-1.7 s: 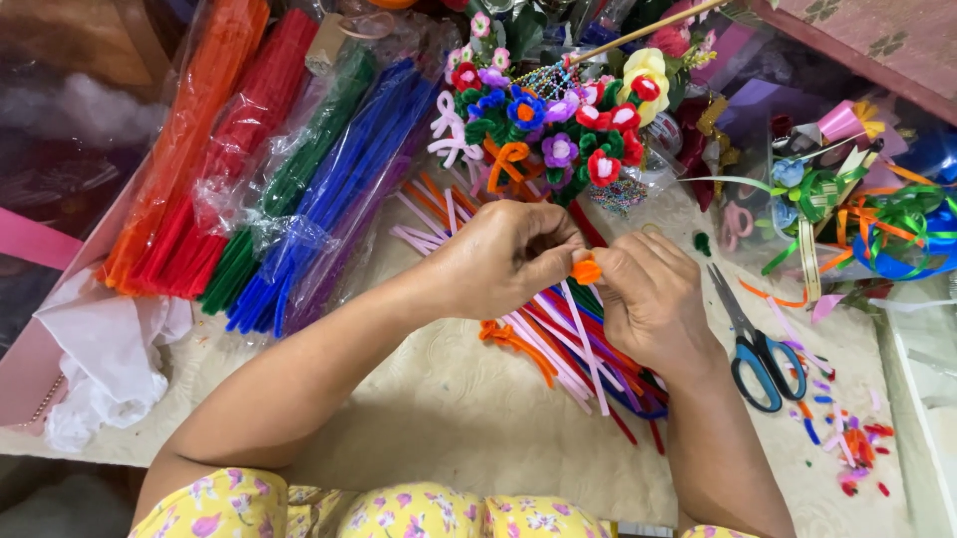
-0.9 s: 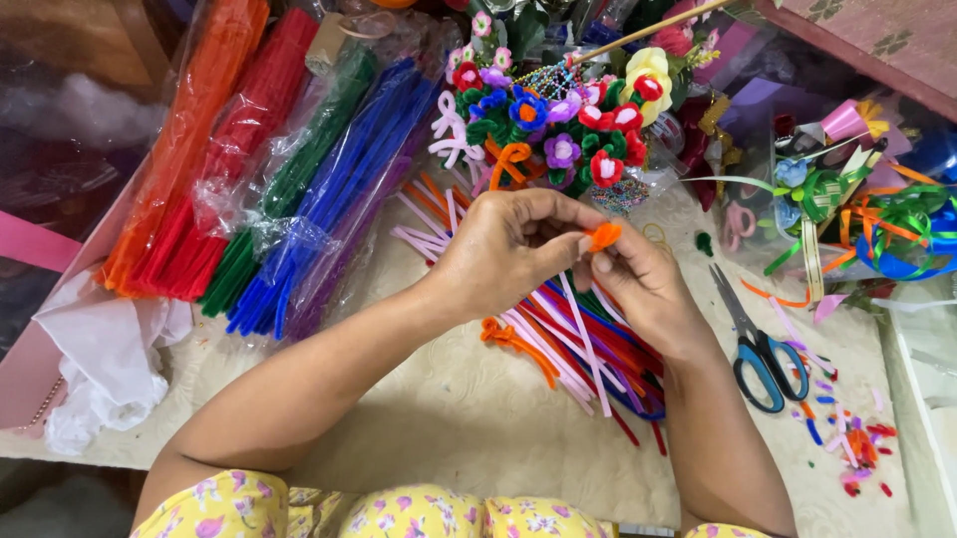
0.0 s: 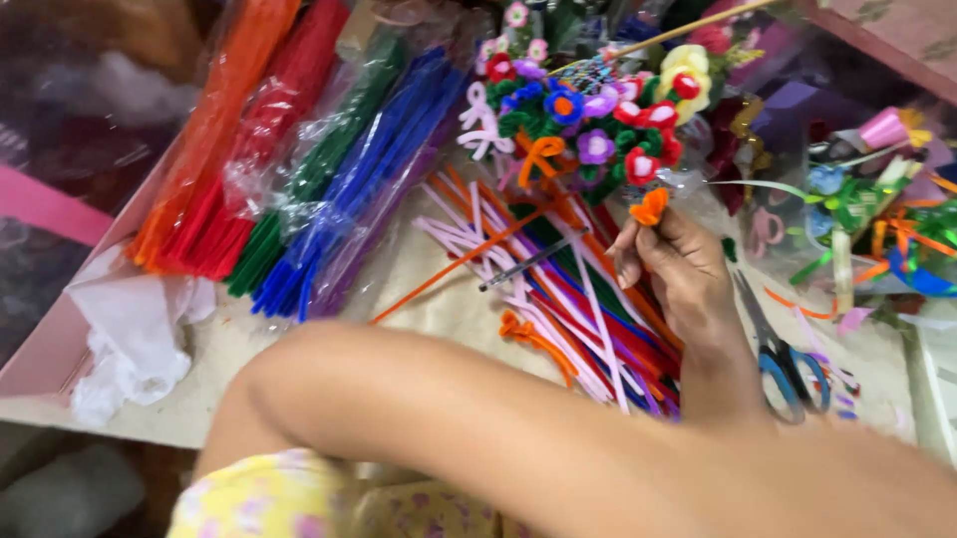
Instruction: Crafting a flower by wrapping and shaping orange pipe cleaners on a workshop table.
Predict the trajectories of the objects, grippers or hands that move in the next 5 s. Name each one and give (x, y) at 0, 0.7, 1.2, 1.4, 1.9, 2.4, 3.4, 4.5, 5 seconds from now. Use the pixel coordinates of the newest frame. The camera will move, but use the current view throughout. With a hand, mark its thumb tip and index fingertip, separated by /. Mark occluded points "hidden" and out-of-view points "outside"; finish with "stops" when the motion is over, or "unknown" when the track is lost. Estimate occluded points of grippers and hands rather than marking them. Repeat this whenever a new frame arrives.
orange pipe cleaner flower: (649, 206) (662, 226) (670, 229) (663, 232) (643, 235) (644, 257) (664, 240) (671, 227) (658, 249)
left hand: (710, 360)/(778, 368) (714, 441)/(763, 451) (649, 226)/(660, 212) (664, 250)/(659, 227) (638, 249)/(644, 226) (643, 265)/(638, 249) (661, 229)/(653, 230) (661, 236)/(662, 226) (645, 253)/(645, 243)
right hand: (645, 231)/(620, 242) (652, 248)/(631, 258) (650, 249)/(624, 261) (647, 257)/(626, 274) (697, 234)/(673, 242) (666, 256)/(655, 258) (688, 234)/(681, 241) (695, 230)/(687, 241) (680, 245)/(674, 246)

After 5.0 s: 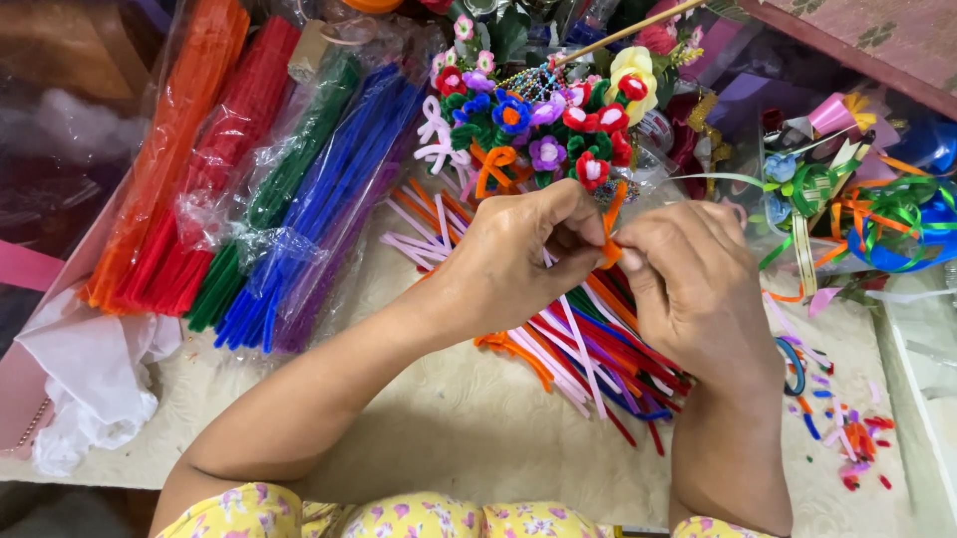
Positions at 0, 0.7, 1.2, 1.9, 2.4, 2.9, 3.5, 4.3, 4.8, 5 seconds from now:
orange pipe cleaner flower: (609, 250) (602, 266) (608, 263) (626, 247) (612, 213) (612, 251) (617, 245) (609, 238) (603, 208) (613, 215)
left hand: (597, 255)/(593, 245) (592, 267)/(591, 270) (599, 261)/(603, 262) (618, 239)/(604, 245) (598, 209)/(594, 192) (614, 253)/(620, 244) (611, 252)/(630, 236) (611, 248)/(627, 218) (599, 219)/(607, 191) (609, 225)/(613, 202)
right hand: (629, 244)/(625, 245) (633, 262)/(619, 270) (629, 248)/(623, 260) (647, 238)/(639, 239) (629, 229)/(620, 192) (630, 243)/(625, 263) (623, 243)/(593, 242) (616, 224)/(611, 247) (652, 201)/(649, 184) (614, 230)/(617, 236)

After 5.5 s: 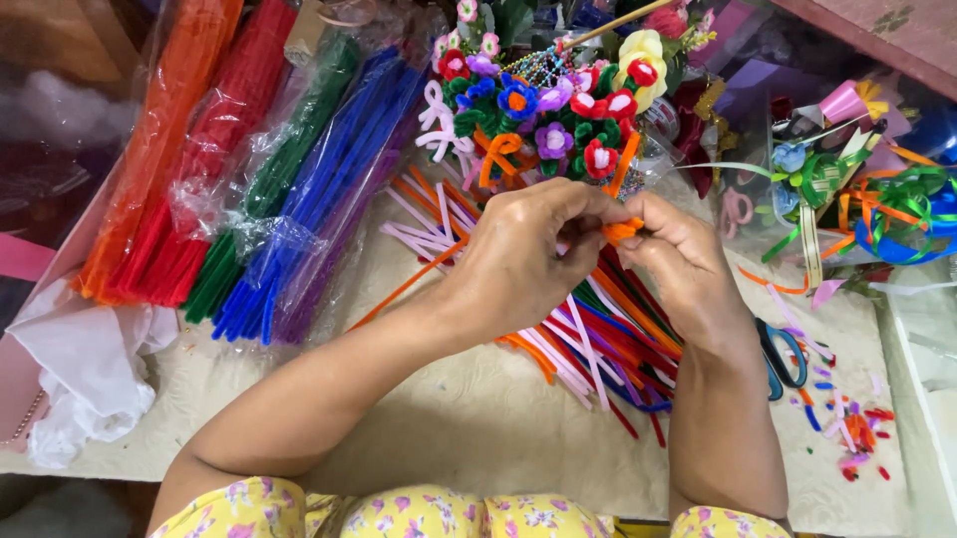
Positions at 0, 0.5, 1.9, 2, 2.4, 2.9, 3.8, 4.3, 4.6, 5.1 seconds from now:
orange pipe cleaner flower: (621, 229) (614, 257) (625, 190) (624, 196) (604, 210) (539, 272) (501, 270) (514, 275) (505, 282) (523, 294)
left hand: (603, 237)/(622, 208) (601, 261)/(601, 233) (615, 214)/(621, 191) (612, 213)/(619, 194) (604, 232)/(621, 204) (538, 277)/(548, 256) (492, 264)/(496, 266) (502, 268)/(509, 257) (499, 278)/(507, 267) (515, 293)/(522, 284)
right hand: (624, 240)/(601, 236) (617, 244)/(630, 260) (606, 222)/(587, 227) (619, 220)/(606, 239) (604, 208)/(592, 232) (564, 272)/(553, 269) (673, 421)/(645, 389) unknown

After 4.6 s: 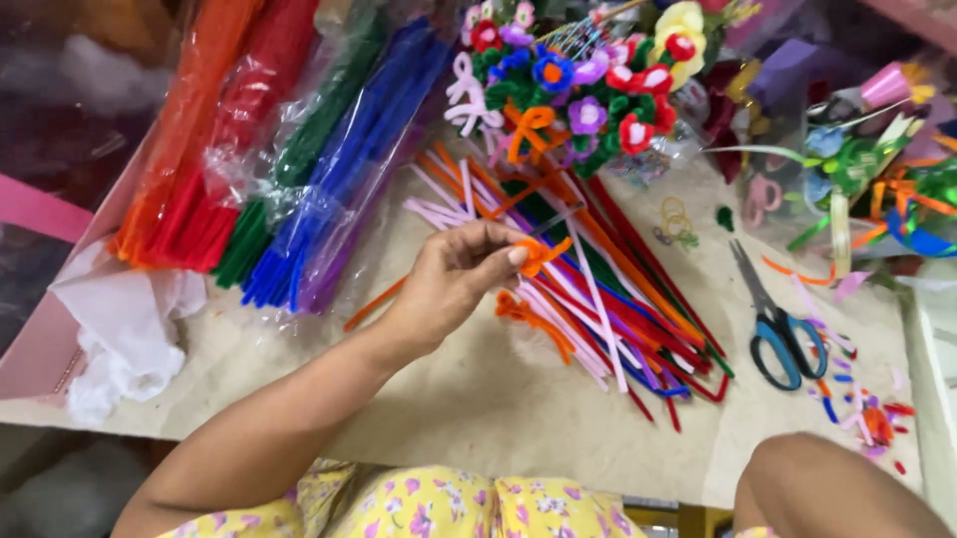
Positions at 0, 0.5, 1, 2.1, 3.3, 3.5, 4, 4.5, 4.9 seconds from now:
orange pipe cleaner flower: (532, 257) (552, 267) (603, 227) (616, 225) (617, 226) (616, 222) (611, 238) (609, 229) (605, 229)
left hand: (526, 252)/(534, 242) (544, 266)/(551, 259) (603, 221)/(607, 207) (605, 221)/(612, 209) (609, 223)/(622, 213) (606, 221)/(616, 212) (610, 226)/(617, 213) (602, 217)/(610, 206) (600, 214)/(610, 207)

